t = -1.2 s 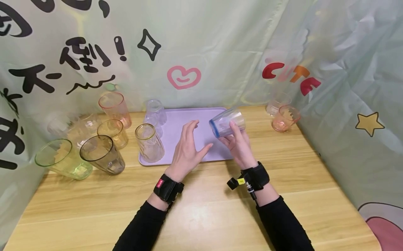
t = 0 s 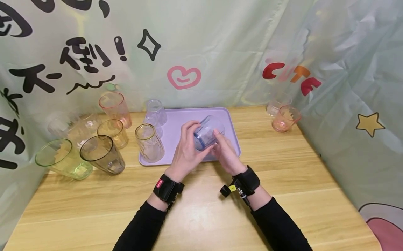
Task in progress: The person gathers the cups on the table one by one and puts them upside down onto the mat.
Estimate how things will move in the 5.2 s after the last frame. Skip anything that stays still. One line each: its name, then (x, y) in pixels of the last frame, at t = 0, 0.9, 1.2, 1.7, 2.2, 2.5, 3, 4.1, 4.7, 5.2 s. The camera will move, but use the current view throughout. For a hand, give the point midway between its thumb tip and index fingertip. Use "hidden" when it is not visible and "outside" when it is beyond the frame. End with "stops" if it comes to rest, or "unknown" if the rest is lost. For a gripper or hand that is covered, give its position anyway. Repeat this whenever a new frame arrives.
blue translucent cup: (208, 133) (194, 112) (188, 106) (182, 108) (180, 108) (179, 107) (179, 106) (175, 112) stops
left hand: (209, 137) (196, 111) (193, 101) (185, 104) (182, 105) (180, 104) (182, 103) (213, 142) (207, 160) (207, 161)
right hand: (216, 129) (239, 134) (241, 140) (241, 141) (241, 142) (241, 142) (241, 142) (249, 122) (281, 115) (298, 114)

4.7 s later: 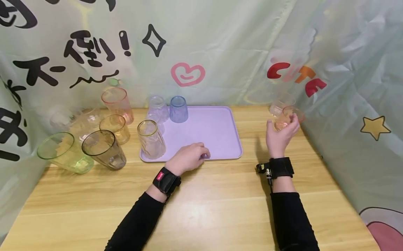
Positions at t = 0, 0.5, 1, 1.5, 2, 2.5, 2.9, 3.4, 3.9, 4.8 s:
small pink translucent cup: (288, 119) (290, 117) (290, 117) (290, 117) (281, 118) (269, 113) (257, 112) (235, 114) (215, 120) (208, 122)
left hand: (209, 159) (208, 160) (208, 160) (208, 160) (207, 160) (206, 160) (208, 158) (208, 132) (207, 127) (206, 126)
right hand: (285, 116) (302, 115) (299, 114) (296, 116) (290, 115) (279, 109) (267, 107) (246, 110) (227, 115) (224, 117)

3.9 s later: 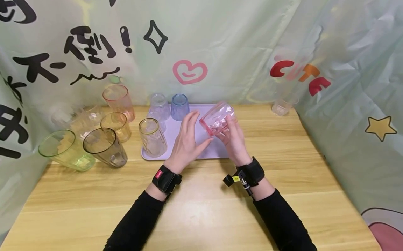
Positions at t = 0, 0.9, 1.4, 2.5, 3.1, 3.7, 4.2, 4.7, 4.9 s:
small pink translucent cup: (217, 119) (210, 120) (202, 108) (184, 114) (181, 118) (179, 119) (178, 120) (177, 123) (177, 123)
left hand: (209, 126) (209, 125) (200, 110) (188, 110) (184, 115) (179, 116) (182, 113) (213, 124) (220, 136)
right hand: (229, 114) (226, 116) (238, 116) (245, 136) stops

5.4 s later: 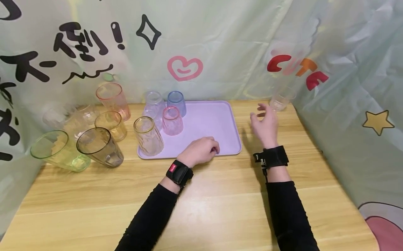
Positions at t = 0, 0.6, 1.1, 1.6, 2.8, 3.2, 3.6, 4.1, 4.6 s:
clear faceted cup: (281, 100) (281, 100) (281, 100) (282, 99) (270, 104) (252, 103) (234, 105) (219, 114) (215, 117)
left hand: (220, 153) (219, 155) (220, 155) (220, 155) (219, 157) (223, 141) (219, 124) (216, 120) (216, 122)
right hand: (260, 108) (292, 90) (293, 90) (292, 93) (278, 95) (262, 95) (248, 98) (230, 107) (224, 110)

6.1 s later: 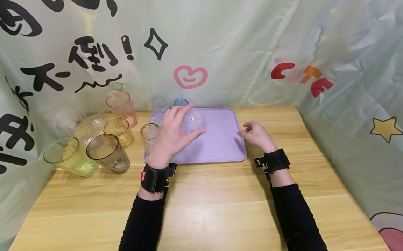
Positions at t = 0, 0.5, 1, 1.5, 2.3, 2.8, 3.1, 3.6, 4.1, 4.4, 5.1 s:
clear faceted cup: (193, 122) (189, 133) (183, 146) (181, 147) (181, 147) stops
left hand: (202, 119) (197, 130) (190, 139) (188, 141) (192, 135) (173, 121) (140, 125) (101, 143) (105, 149) (108, 150) (113, 151)
right hand: (245, 129) (246, 136) (245, 138) (245, 138) (245, 138) (245, 137) (245, 137) (245, 137) (245, 137) (245, 137) (242, 124)

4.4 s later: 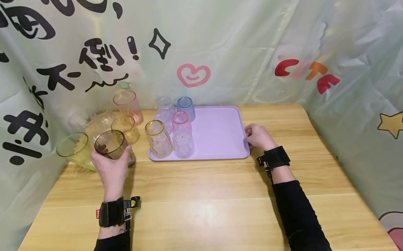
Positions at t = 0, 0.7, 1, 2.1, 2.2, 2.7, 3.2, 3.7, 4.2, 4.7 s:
tall smoky gray cup: (115, 149) (121, 151) (132, 149) (184, 134) (186, 133) (186, 132) (201, 114) (214, 98) (212, 102) (207, 104)
left hand: (114, 146) (119, 146) (126, 145) (172, 128) (173, 127) (176, 128) (186, 136) (167, 150) (160, 160) (161, 160)
right hand: (249, 135) (244, 122) (234, 119) (200, 139) (200, 139) (202, 136) (220, 113) (225, 91) (217, 90) (209, 93)

